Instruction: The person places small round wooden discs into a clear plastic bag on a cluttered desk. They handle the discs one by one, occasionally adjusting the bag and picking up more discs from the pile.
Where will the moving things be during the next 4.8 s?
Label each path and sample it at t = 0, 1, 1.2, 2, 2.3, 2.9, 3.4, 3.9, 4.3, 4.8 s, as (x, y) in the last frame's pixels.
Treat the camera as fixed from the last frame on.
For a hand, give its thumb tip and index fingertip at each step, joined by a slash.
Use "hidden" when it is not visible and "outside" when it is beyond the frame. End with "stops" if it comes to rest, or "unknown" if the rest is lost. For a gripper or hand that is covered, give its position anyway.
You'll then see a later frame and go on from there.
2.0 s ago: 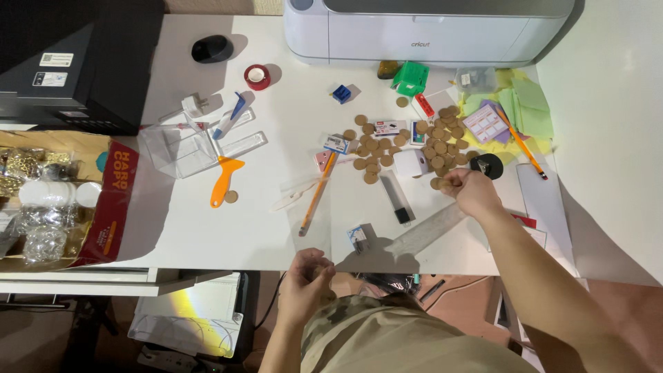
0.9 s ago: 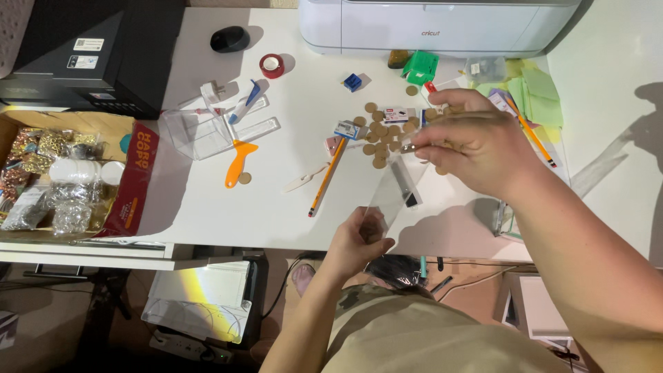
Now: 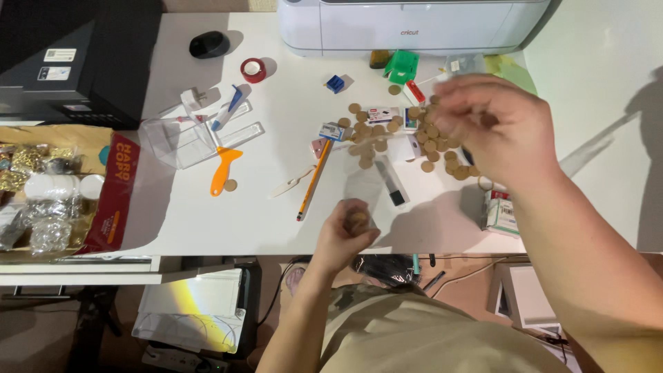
clear plastic bag: (365, 186) (350, 262) (371, 247) (418, 245) (396, 252) (377, 247) (363, 227) (366, 204) (318, 219) (290, 207)
few round wooden discs: hidden hidden hidden hidden (476, 170) (465, 169) (433, 148) (369, 195) hidden hidden
left hand: (376, 232)/(366, 211) (364, 300)/(355, 279) (381, 300)/(373, 281) (417, 303)/(410, 276) (402, 306)/(395, 287) (384, 299)/(379, 282) (373, 273)/(367, 255) (362, 258)/(360, 237) (332, 256)/(328, 237) (311, 259)/(305, 244)
right hand: (434, 128)/(434, 117) (448, 168)/(453, 160) (437, 174)/(443, 174) (495, 172)/(496, 164) (486, 173)/(474, 171) (460, 173)/(465, 165) (434, 156)/(440, 146) (392, 165)/(390, 151) (458, 151)/(454, 147) (448, 169)/(454, 160)

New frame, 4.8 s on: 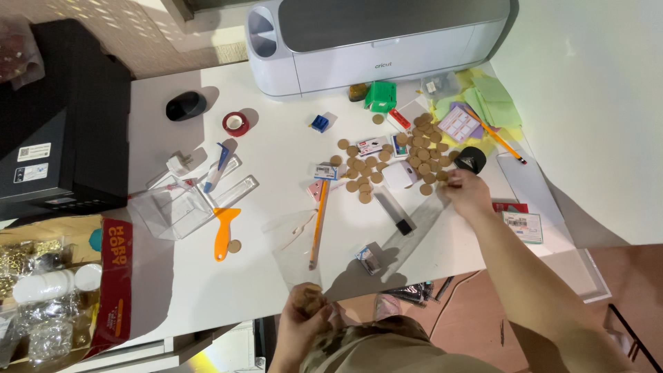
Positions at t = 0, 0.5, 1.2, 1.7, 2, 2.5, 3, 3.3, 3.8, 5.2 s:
clear plastic bag: (297, 259) (357, 246) (364, 259) (318, 274) (329, 267) (344, 268) (347, 266) (349, 268) (347, 262) (308, 276)
white boxy charger: (400, 174) (400, 174) (400, 174) (388, 183) (374, 214) (366, 238) stops
few round wooden discs: (443, 184) (427, 187) hidden hidden hidden hidden hidden hidden hidden hidden
few round wooden discs: hidden hidden hidden hidden hidden (421, 193) (407, 183) (390, 190) hidden hidden
left hand: (330, 310)/(320, 295) (364, 306)/(358, 290) (376, 314)/(368, 292) (349, 325)/(338, 305) (355, 318)/(345, 298) (363, 314)/(354, 293) (365, 310)/(356, 291) (365, 306)/(355, 285) (363, 309)/(355, 288) (328, 331)/(321, 311)
right hand: (443, 189)/(447, 178) (425, 187)/(432, 183) (430, 171)/(428, 163) (393, 189)/(400, 180) (373, 237)/(370, 234) (416, 194)/(421, 193) (405, 191)/(403, 182) (386, 193)/(393, 187) (340, 249)/(343, 241) (363, 201)/(365, 194)

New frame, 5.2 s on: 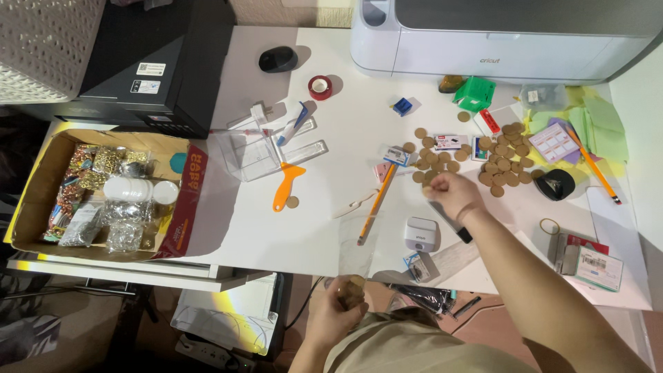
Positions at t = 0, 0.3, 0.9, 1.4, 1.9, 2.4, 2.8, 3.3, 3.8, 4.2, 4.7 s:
clear plastic bag: (356, 249) (359, 251) (354, 250) (382, 229) (347, 242) (344, 241) (354, 239) (349, 236) (284, 259) (268, 230) (325, 194)
round wooden disc: (292, 202) (292, 202) (292, 202) (292, 202) (292, 202) (292, 202) (292, 202) (292, 202) (295, 202) (322, 184) (314, 186)
few round wooden discs: (429, 191) (427, 188) (408, 182) (388, 224) hidden hidden hidden hidden hidden hidden hidden
few round wooden discs: hidden hidden hidden hidden (449, 178) (432, 183) (420, 179) (353, 243) hidden hidden hidden
left hand: (364, 306)/(361, 285) (364, 306)/(362, 289) (358, 302)/(358, 283) (380, 292)/(380, 273) (357, 300)/(354, 288) (356, 296)/(353, 283) (356, 296)/(354, 277) (356, 292)/(351, 275) (307, 307)/(300, 288) (298, 260)/(273, 230) (321, 228)/(316, 206)
right hand: (426, 194)/(429, 188) (426, 191)/(428, 187) (405, 182)/(412, 178) (400, 207)/(396, 197) (446, 178)/(450, 170) (432, 188)/(435, 181) (418, 182)/(425, 179) (351, 204)/(347, 196) (295, 207)/(300, 202) (323, 187)/(328, 181) (325, 191)/(326, 182)

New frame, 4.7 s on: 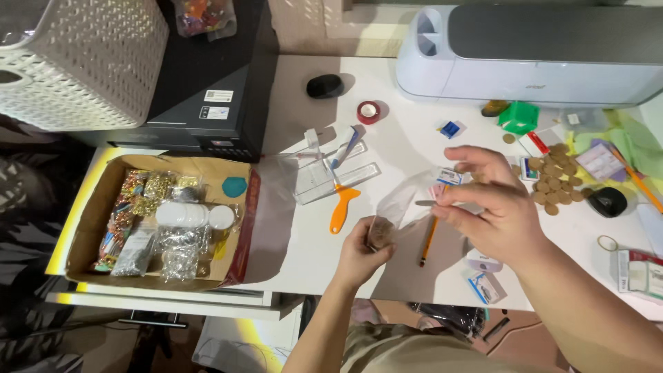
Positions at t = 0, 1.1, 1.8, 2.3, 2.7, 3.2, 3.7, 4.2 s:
clear plastic bag: (394, 212) (328, 252) (345, 272) (356, 269) (381, 255) (449, 208) (475, 201) (359, 242)
few round wooden discs: hidden hidden hidden (470, 154) (458, 168) (502, 151) (473, 210) hidden
left hand: (391, 246)/(384, 224) (377, 283)/(364, 268) (398, 297)/(384, 283) (408, 298)/(397, 288) (425, 286)/(410, 274) (461, 251)/(446, 245) (479, 255)/(470, 247) (411, 277)/(398, 273)
right hand: (436, 207)/(438, 199) (469, 189)/(465, 178) (498, 161)/(493, 157) (469, 155)/(467, 146) (462, 174)/(453, 163) (506, 156)/(504, 149) (538, 144)/(534, 134) (490, 192)/(494, 190)

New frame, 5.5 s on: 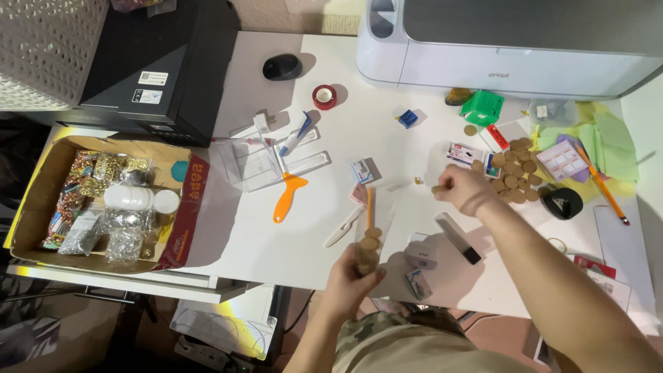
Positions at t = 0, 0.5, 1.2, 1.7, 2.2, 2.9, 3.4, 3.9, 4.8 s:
clear plastic bag: (375, 223) (413, 219) (357, 249) (314, 240) (358, 220) (439, 204) (453, 227) (373, 214) (423, 270)
few round wooden discs: (438, 190) (425, 194) hidden hidden hidden hidden hidden hidden hidden
few round wooden discs: hidden hidden (461, 183) (454, 173) (443, 189) (434, 209) hidden hidden hidden
left hand: (381, 272)/(361, 269) (417, 277)/(406, 256) (375, 265)/(359, 250) (346, 254)/(335, 245) (391, 253)/(378, 233) (452, 256)/(438, 231) (467, 258)/(454, 224) (406, 249)/(387, 223) (434, 301)/(423, 284)
right hand: (436, 193)/(441, 186) (440, 183)/(438, 174) (454, 185)/(459, 179) (451, 181)/(457, 173) (437, 195)/(445, 186) (479, 180)/(479, 166) (493, 196)/(494, 169) (510, 193)/(510, 184) (489, 189)/(493, 177)

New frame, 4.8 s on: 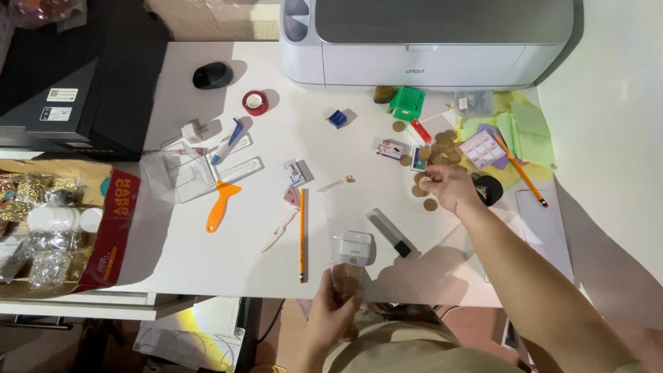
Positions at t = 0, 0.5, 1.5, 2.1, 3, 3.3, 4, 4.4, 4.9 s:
clear plastic bag: (349, 267) (365, 258) (378, 255) (323, 239) (333, 254) (341, 243) (353, 228) (347, 229) (323, 207)
few round wooden discs: hidden hidden hidden (434, 202) (425, 193) (420, 198) (352, 194) (349, 226) hidden
left hand: (359, 297)/(351, 281) (380, 288)/(367, 270) (390, 281)/(374, 249) (338, 248)/(324, 229) (344, 292)/(343, 270) (346, 284)/(334, 251) (353, 266)/(332, 230) (355, 253)/(322, 221) (369, 241)/(341, 223)
right hand: (420, 183)/(426, 170) (415, 181)/(424, 188) (405, 215)/(409, 196) (430, 201)/(437, 194) (422, 198)/(426, 196) (415, 206)/(416, 191) (358, 189)/(354, 180) (338, 252)/(339, 214) (349, 225)/(339, 210)

